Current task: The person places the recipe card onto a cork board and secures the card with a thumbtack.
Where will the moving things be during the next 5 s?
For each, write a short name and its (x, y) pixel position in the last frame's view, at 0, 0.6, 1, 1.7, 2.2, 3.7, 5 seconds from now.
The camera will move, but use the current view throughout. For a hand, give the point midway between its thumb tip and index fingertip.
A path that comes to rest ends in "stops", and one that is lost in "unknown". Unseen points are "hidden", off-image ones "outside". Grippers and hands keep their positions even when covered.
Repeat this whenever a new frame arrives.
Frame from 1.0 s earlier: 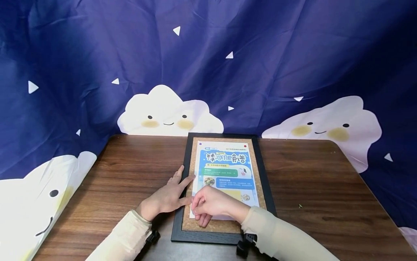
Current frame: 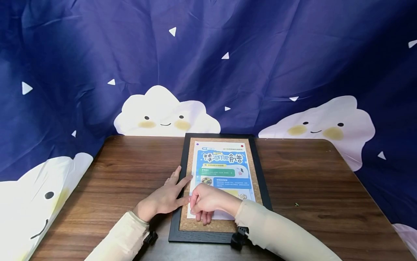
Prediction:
right hand: (197, 211) (208, 206) (221, 203) (247, 198) (268, 196) (300, 203) (297, 204)

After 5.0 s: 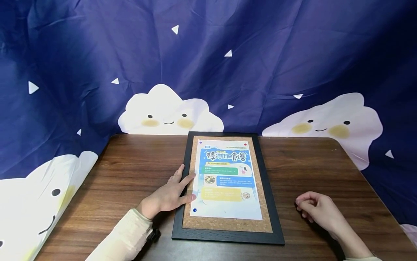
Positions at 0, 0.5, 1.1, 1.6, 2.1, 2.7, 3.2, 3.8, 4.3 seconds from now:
green thumbtack: (296, 205) (288, 204) (276, 207) (263, 212) (255, 213) (255, 214) hidden hidden hidden
right hand: (301, 203) (293, 204) (280, 207) (268, 213) (259, 215) stops

